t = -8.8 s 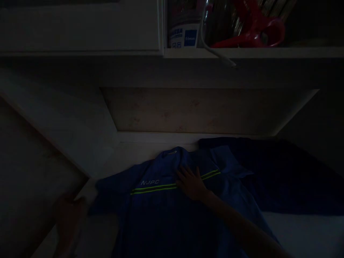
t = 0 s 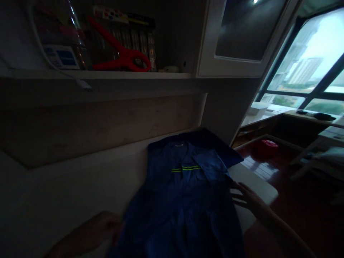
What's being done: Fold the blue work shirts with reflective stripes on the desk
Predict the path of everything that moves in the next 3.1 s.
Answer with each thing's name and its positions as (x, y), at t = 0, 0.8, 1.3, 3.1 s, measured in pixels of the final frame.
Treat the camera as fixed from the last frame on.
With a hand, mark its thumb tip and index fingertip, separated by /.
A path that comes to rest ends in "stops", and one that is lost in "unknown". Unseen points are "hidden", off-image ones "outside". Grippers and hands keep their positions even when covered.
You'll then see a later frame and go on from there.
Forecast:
blue work shirt with thin yellow stripes: (183, 201) (116, 242) outside (80, 219)
navy work shirt with wide reflective stripe: (215, 145) (215, 145) (215, 145) (192, 172)
left hand: (126, 214)/(122, 229) (61, 216)/(69, 213) (37, 234)/(40, 221) unknown
right hand: (234, 183)/(230, 187) (156, 178)/(157, 170) (122, 191)/(127, 177) (207, 204)/(208, 211)

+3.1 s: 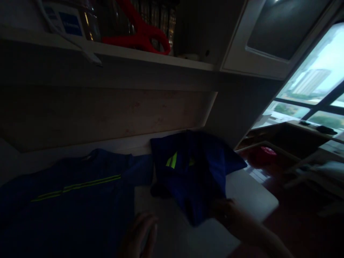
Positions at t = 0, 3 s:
navy work shirt with wide reflective stripe: (193, 172) outside
right hand: (211, 208)/(211, 215) (123, 142)/(133, 125)

